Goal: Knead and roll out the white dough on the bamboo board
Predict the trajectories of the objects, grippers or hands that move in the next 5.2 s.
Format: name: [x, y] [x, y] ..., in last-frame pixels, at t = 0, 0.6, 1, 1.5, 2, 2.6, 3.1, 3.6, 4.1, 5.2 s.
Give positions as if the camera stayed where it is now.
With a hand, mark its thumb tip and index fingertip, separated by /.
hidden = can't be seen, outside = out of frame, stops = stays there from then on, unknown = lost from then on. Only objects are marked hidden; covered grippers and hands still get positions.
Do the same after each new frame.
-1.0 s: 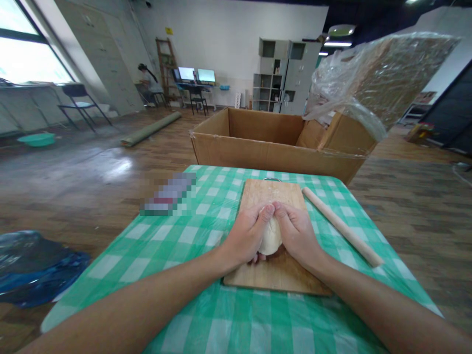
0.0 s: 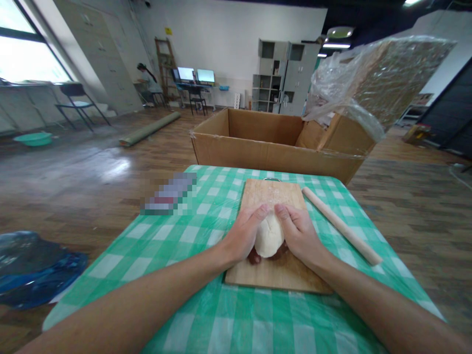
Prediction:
white dough: [270, 234] [270, 228] [275, 232] [277, 234] [275, 223] [274, 225] [271, 237] [275, 226] [272, 220] [271, 231]
left hand: [272, 205]/[278, 223] [268, 203]/[271, 223] [277, 211]/[277, 229] [279, 216]/[280, 234] [273, 209]/[274, 228] [277, 214]/[275, 233] [273, 209]/[275, 229] [274, 210]/[278, 242] [267, 205]/[270, 235] [277, 215]/[276, 225]
right hand: [278, 206]/[273, 226] [275, 211]/[275, 238] [279, 205]/[271, 220] [273, 210]/[272, 219] [282, 203]/[272, 220] [283, 203]/[278, 229] [280, 209]/[270, 237] [280, 206]/[275, 227] [275, 213]/[282, 241] [279, 209]/[268, 227]

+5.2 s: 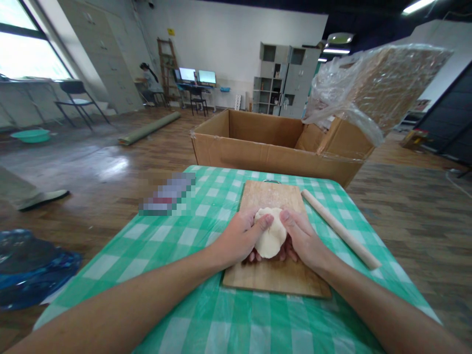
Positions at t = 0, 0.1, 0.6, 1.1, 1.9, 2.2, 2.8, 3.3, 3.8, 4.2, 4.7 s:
white dough: [270, 233] [270, 236] [270, 244] [274, 238] [273, 241] [270, 229] [269, 231] [268, 234] [265, 226] [278, 220] [278, 225]
left hand: [276, 217]/[275, 227] [278, 218]/[277, 225] [275, 215]/[277, 230] [280, 220]/[277, 239] [276, 218]/[277, 243] [274, 212]/[275, 234] [276, 215]/[276, 230] [272, 211]/[274, 230] [271, 204]/[273, 221] [281, 197]/[283, 212] [276, 204]/[279, 219]
right hand: [278, 211]/[267, 229] [277, 211]/[267, 226] [275, 213]/[268, 231] [275, 213]/[273, 225] [276, 212]/[276, 229] [276, 211]/[272, 227] [277, 211]/[271, 230] [276, 210]/[270, 230] [277, 207]/[269, 229] [288, 204]/[284, 222] [280, 209]/[280, 234]

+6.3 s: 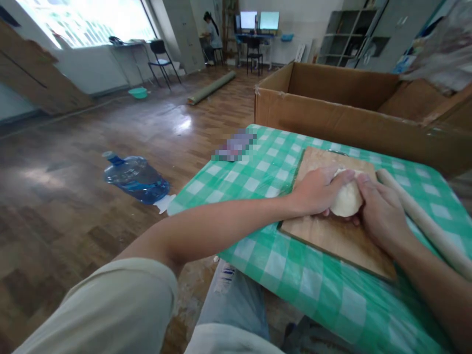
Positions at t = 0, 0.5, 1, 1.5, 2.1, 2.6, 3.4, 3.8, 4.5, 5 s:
white dough: [346, 195] [347, 201] [339, 198] [345, 199] [347, 204] [349, 210] [352, 203] [351, 206] [352, 192] [342, 193]
left hand: [357, 173]/[352, 186] [360, 174]/[354, 195] [350, 165]/[342, 190] [357, 175]/[351, 190] [356, 173]/[347, 202] [369, 183]/[356, 205] [371, 192]/[355, 209] [367, 185]/[347, 211] [367, 180]/[349, 202] [359, 172]/[345, 195]
right hand: [357, 177]/[347, 197] [364, 168]/[348, 190] [355, 174]/[340, 193] [363, 177]/[356, 195] [365, 178]/[357, 199] [368, 177]/[359, 198] [368, 175]/[354, 193] [363, 174]/[356, 195] [369, 169]/[353, 185] [360, 174]/[341, 193]

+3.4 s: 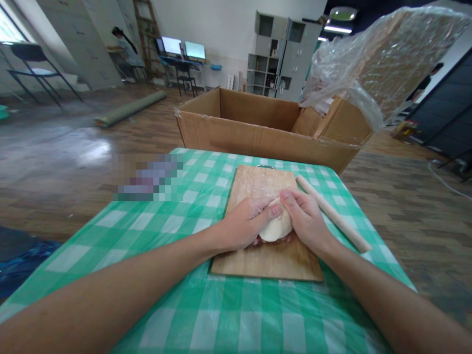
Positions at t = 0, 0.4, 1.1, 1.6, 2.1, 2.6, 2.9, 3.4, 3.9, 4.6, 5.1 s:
white dough: [276, 221] [275, 225] [274, 210] [267, 213] [268, 221] [266, 218] [270, 215] [271, 216] [273, 219] [273, 220] [267, 214]
left hand: [285, 208]/[281, 226] [281, 203]/[276, 229] [280, 197]/[275, 220] [275, 190]/[273, 212] [273, 191]/[274, 213] [270, 190]/[271, 212] [275, 192]/[271, 216] [282, 202]/[275, 221] [278, 196]/[277, 219] [279, 201]/[276, 224] [267, 185]/[266, 215]
right hand: [281, 192]/[278, 209] [277, 192]/[278, 212] [280, 186]/[275, 202] [275, 192]/[268, 211] [273, 191]/[271, 208] [272, 193]/[268, 218] [280, 186]/[273, 218] [282, 187]/[273, 211] [277, 189]/[276, 205] [277, 189]/[273, 210] [275, 191]/[274, 216]

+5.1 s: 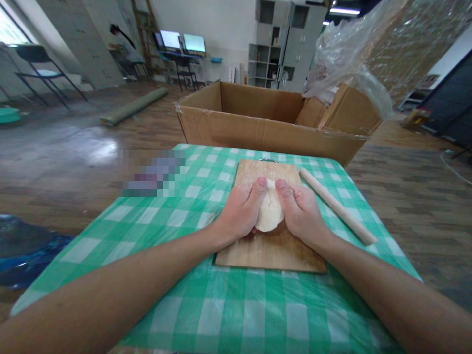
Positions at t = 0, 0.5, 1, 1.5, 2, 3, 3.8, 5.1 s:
white dough: [270, 206] [271, 203] [272, 209] [275, 201] [273, 215] [277, 197] [274, 198] [273, 187]
left hand: [269, 177]/[269, 208] [263, 174]/[268, 207] [273, 182]/[273, 203] [278, 186]/[276, 209] [282, 188]/[274, 210] [270, 179]/[269, 214] [280, 190]/[276, 203] [268, 177]/[269, 198]
right hand: [277, 183]/[276, 209] [285, 179]/[276, 204] [269, 193]/[269, 211] [280, 182]/[279, 208] [283, 182]/[279, 216] [276, 191]/[274, 211] [275, 195]/[275, 210] [280, 188]/[273, 208]

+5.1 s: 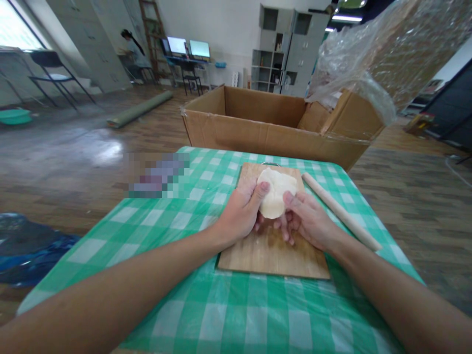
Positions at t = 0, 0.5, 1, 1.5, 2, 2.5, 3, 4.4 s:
white dough: [276, 192] [281, 197] [285, 197] [284, 193] [286, 193] [286, 190] [285, 188] [279, 199]
left hand: [272, 182]/[272, 202] [281, 195]/[277, 213] [278, 191]/[273, 218] [282, 193]/[277, 218] [280, 197]/[276, 218] [275, 189]/[273, 215] [283, 201]/[276, 215] [276, 188]/[280, 196]
right hand: [283, 193]/[276, 212] [278, 201]/[278, 216] [282, 197]/[283, 222] [284, 197]/[282, 225] [277, 205]/[277, 223] [278, 202]/[276, 222] [273, 210]/[274, 222] [289, 187]/[289, 209]

